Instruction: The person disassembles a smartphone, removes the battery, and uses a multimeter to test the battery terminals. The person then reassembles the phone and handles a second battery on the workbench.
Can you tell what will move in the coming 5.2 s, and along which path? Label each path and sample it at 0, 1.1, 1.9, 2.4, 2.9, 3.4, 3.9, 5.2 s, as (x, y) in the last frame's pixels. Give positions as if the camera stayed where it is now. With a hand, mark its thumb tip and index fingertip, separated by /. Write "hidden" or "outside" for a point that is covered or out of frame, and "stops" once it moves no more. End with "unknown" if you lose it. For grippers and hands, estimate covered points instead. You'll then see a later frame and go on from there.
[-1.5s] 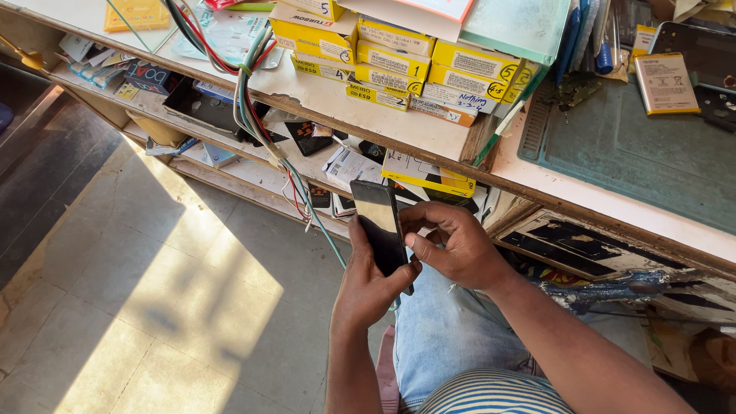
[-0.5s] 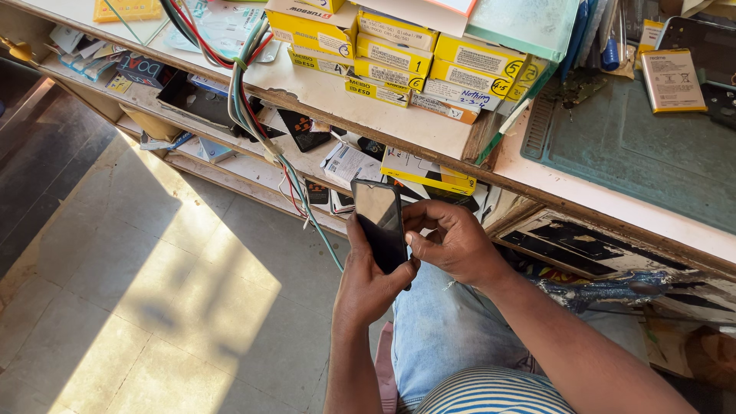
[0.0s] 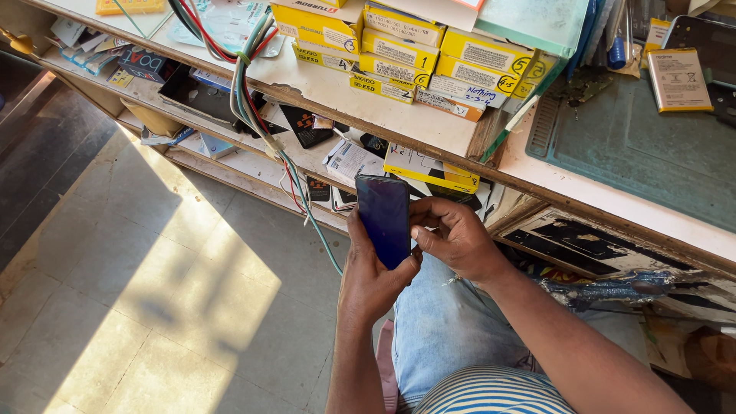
black smartphone: (384, 222) (386, 223) (387, 222) (387, 221) (328, 226) (286, 233) (297, 230) (324, 229)
left hand: (416, 254)/(358, 204) (416, 254)/(362, 202) (415, 257)/(361, 204) (413, 260)/(358, 202) (358, 256)/(300, 212) (316, 263)/(258, 219) (321, 267)/(264, 215) (357, 262)/(302, 213)
right hand: (414, 233)/(403, 215) (416, 234)/(405, 214) (416, 233)/(405, 215) (418, 232)/(406, 214) (361, 233)/(349, 216) (324, 235)/(313, 218) (332, 234)/(323, 219) (355, 237)/(345, 218)

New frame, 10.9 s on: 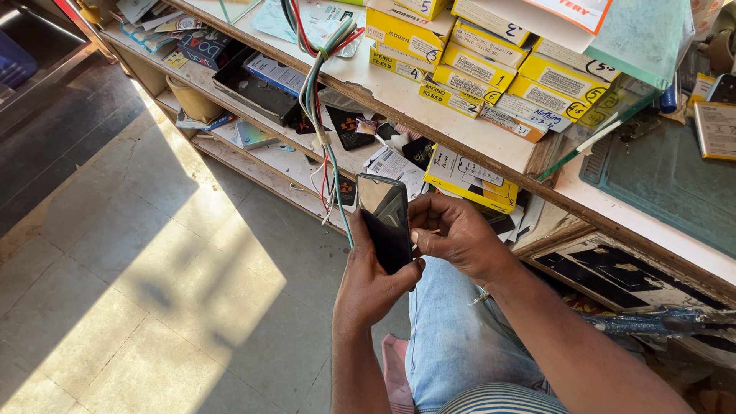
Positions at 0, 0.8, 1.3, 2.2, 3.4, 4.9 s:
black smartphone: (384, 224) (386, 224) (386, 225) (393, 222) (424, 229) (390, 208)
left hand: (416, 263)/(356, 204) (417, 262)/(360, 203) (418, 264)/(360, 203) (425, 258)/(373, 205) (446, 265)/(402, 215) (440, 227)/(376, 199)
right hand: (415, 238)/(404, 217) (415, 237)/(405, 219) (415, 239)/(405, 220) (422, 232)/(410, 215) (436, 259)/(424, 264) (436, 269)/(421, 261)

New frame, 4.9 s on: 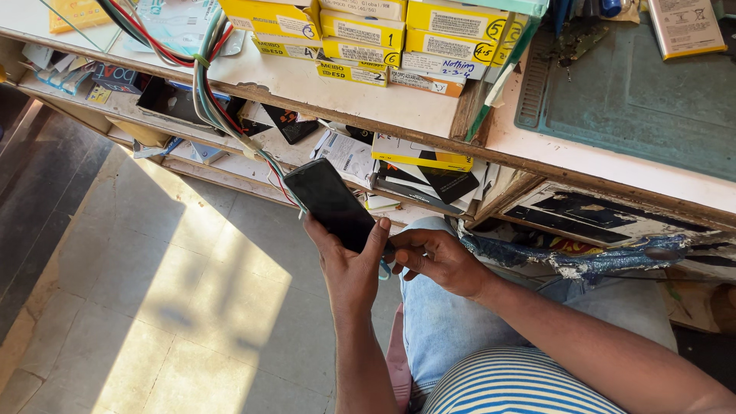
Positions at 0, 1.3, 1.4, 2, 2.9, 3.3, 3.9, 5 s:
black smartphone: (333, 208) (373, 204) (377, 202) (412, 160) hidden hidden hidden hidden
left hand: (383, 219)/(316, 203) (411, 231)/(348, 197) (412, 230)/(350, 197) (410, 190)/(395, 137) (422, 156)/(414, 124) (437, 194)/(431, 133) (533, 251)/(527, 226) (710, 69)/outside
right hand: (397, 259)/(386, 251) (411, 290)/(408, 279) (417, 293)/(413, 282) (472, 289)/(466, 281) (500, 293)/(492, 286) (523, 292)/(514, 281) outside outside

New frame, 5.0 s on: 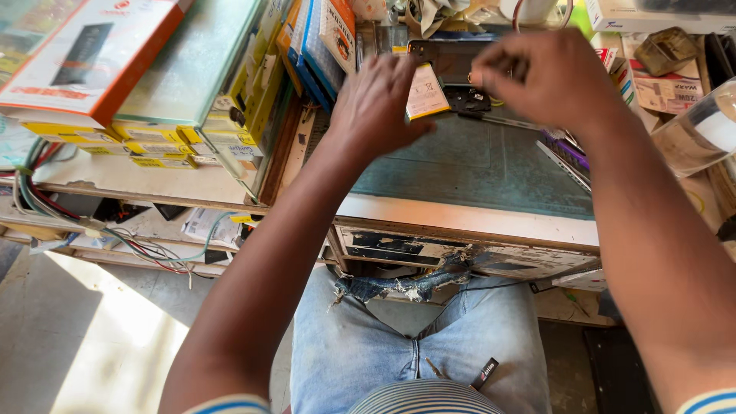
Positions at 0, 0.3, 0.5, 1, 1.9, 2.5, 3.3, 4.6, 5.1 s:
yellow-edged phone battery: (421, 92) (421, 92) (421, 92) (439, 84) (441, 81) (440, 77) (434, 84) (431, 88) (424, 96)
left hand: (433, 129)/(414, 65) (423, 128)/(411, 33) (420, 126)/(407, 23) (432, 86)/(451, 19) (442, 70)/(424, 76) (429, 50)/(433, 68) (444, 64)/(457, 80) (425, 53)/(425, 52) (422, 52)/(422, 58)
right hand: (477, 82)/(482, 70) (475, 70)/(483, 65) (470, 81)/(478, 73) (453, 89)/(464, 77) (449, 75)/(451, 71) (452, 70)/(444, 47) (445, 73)/(456, 76) (445, 80)/(457, 82) (443, 80)/(456, 82)

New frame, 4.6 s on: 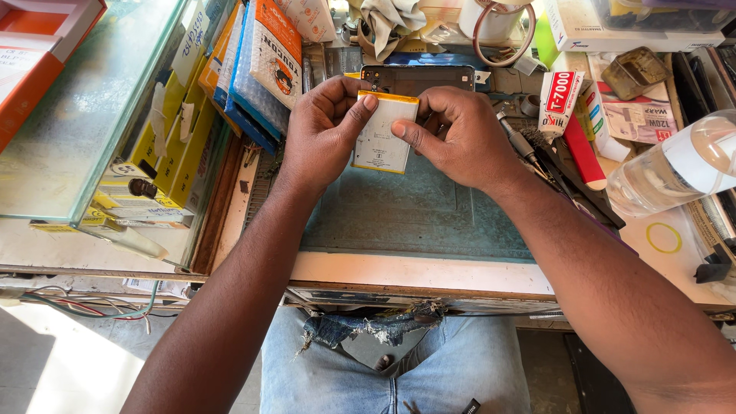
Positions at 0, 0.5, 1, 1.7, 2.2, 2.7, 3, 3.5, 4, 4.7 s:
yellow-edged phone battery: (384, 132) (376, 141) (375, 147) (397, 114) (406, 106) (406, 103) (408, 102) (410, 101) (338, 62) (359, 86)
left hand: (374, 99)/(375, 96) (371, 98)/(372, 103) (372, 105)/(373, 108) (377, 101)/(373, 104) (381, 104)/(373, 107) (371, 96)/(377, 94) (374, 98)/(365, 91) (379, 111)/(384, 106) (326, 68)/(320, 86) (342, 83)/(337, 83)
right hand: (397, 129)/(410, 129) (393, 129)/(409, 129) (388, 147)/(405, 141) (413, 101)/(413, 109) (425, 90)/(425, 102) (427, 88)/(427, 100) (427, 87)/(426, 97) (426, 89)/(429, 95) (439, 80)/(437, 72) (401, 122)/(400, 100)

